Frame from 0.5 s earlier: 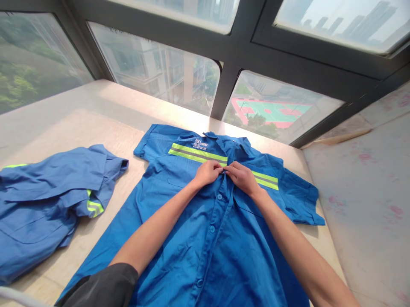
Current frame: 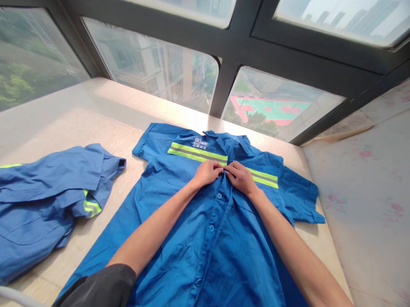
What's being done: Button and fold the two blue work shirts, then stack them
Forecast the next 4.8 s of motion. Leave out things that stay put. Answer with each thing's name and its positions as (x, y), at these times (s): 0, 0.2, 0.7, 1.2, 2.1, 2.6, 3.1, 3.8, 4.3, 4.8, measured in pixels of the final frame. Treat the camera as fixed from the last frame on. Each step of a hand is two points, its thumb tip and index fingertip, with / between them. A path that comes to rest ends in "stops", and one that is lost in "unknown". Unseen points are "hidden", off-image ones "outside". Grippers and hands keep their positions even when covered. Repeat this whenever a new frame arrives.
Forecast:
left hand: (222, 169)/(223, 172) (221, 169)/(222, 171) (221, 167)/(222, 171) (221, 168)/(222, 170) (229, 177)/(225, 168) (220, 174)/(224, 171) (219, 174)/(225, 171) (220, 174)/(223, 176) (220, 172)/(222, 172) (220, 170)/(221, 173)

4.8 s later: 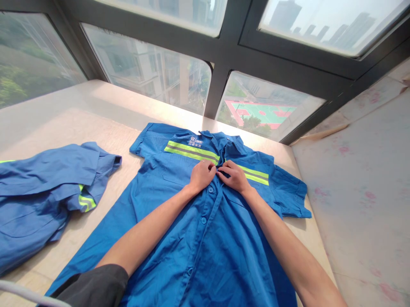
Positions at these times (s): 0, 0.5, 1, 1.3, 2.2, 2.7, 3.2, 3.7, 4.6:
bright blue work shirt with reflective stripes: (208, 206) (208, 206) (208, 206) (208, 205) (208, 205) (208, 206) (208, 206) (208, 207) (206, 214)
left hand: (213, 167)/(214, 170) (213, 166)/(214, 172) (215, 166)/(217, 170) (213, 167)/(216, 164) (211, 166)/(212, 167) (212, 166)/(211, 166) (213, 169)/(213, 166) (217, 178)/(217, 168) (193, 200)/(194, 180)
right hand: (218, 172)/(217, 172) (217, 171)/(217, 171) (217, 171)/(218, 172) (220, 168)/(219, 170) (216, 172)/(217, 175) (216, 174)/(214, 173) (215, 170)/(217, 168) (228, 161)/(226, 158) (224, 184)/(231, 172)

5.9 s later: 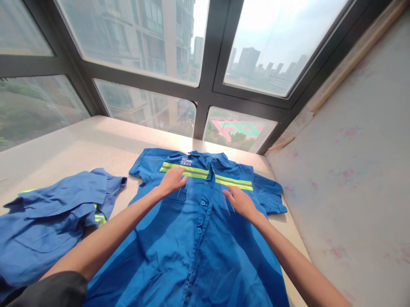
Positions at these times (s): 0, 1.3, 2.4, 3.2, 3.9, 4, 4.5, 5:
bright blue work shirt with reflective stripes: (202, 217) (205, 209) stops
left hand: (186, 176)/(187, 171) (206, 164)/(207, 158) (207, 164)/(208, 166) stops
right hand: (224, 191)/(225, 188) (210, 164)/(207, 165) (212, 164)/(207, 164) (212, 163)/(207, 163) (213, 166)/(211, 161) (213, 166)/(211, 162) (213, 166)/(209, 162) (212, 168)/(208, 163)

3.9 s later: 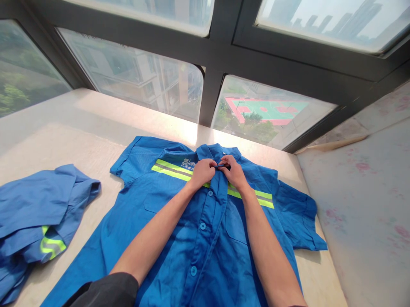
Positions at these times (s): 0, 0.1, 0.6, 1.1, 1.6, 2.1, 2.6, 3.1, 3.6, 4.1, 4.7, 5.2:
bright blue work shirt with reflective stripes: (204, 229) (204, 229) (204, 228) (204, 229) (204, 229) (204, 229) (204, 229) (204, 228) (204, 228) (204, 229) (204, 229) (201, 237)
left hand: (212, 168)/(218, 166) (212, 168)/(217, 167) (212, 167)/(218, 166) (212, 168)/(218, 166) (212, 167)/(214, 167) (213, 168)/(215, 166) (215, 166)/(218, 166) (217, 169)/(218, 170) (216, 168)/(215, 170) (214, 166)/(213, 164) (210, 160)/(210, 160) (214, 195)/(210, 176)

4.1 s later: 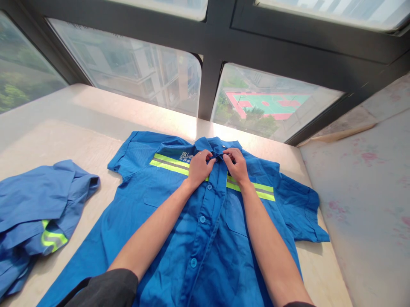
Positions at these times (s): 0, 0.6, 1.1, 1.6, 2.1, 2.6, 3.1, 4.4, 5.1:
bright blue work shirt with reflective stripes: (204, 222) (204, 222) (202, 230) (198, 237) (198, 237) (198, 237) (201, 222) (205, 224) (194, 227)
left hand: (214, 160)/(212, 158) (209, 153)/(210, 154) (214, 188)/(210, 170) (193, 265)/(208, 237) (191, 275)/(206, 241) (191, 257)/(204, 228) (172, 138)/(178, 134) (184, 151)/(180, 139) (177, 145)/(172, 135)
right hand: (224, 155)/(222, 153) (217, 163)/(213, 154) (215, 162)/(212, 154) (219, 160)/(214, 154) (221, 162)/(221, 158) (223, 158)/(221, 156) (207, 142)/(195, 137) (225, 147)/(227, 141) (251, 155)/(256, 148)

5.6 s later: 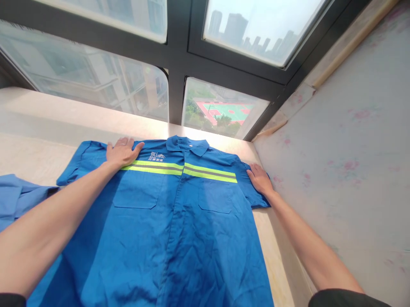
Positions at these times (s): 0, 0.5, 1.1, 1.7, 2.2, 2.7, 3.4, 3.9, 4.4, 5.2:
bright blue work shirt with reflective stripes: (174, 220) (174, 220) (174, 220) (174, 220) (174, 220) (174, 220) (163, 222) (170, 227) (169, 223) (168, 221)
left hand: (141, 144)/(132, 139) (108, 143)/(94, 139) (100, 148)/(94, 140) (107, 184)/(110, 169) (99, 180)/(102, 166) unknown
right hand: (248, 171)/(249, 165) (249, 171)/(250, 166) (249, 172)/(249, 166) (230, 187)/(233, 175) (239, 193)/(238, 182) (246, 188)/(245, 178) (258, 178)/(263, 177) (264, 172)/(265, 172) (241, 189)/(234, 179) (229, 209)/(230, 191)

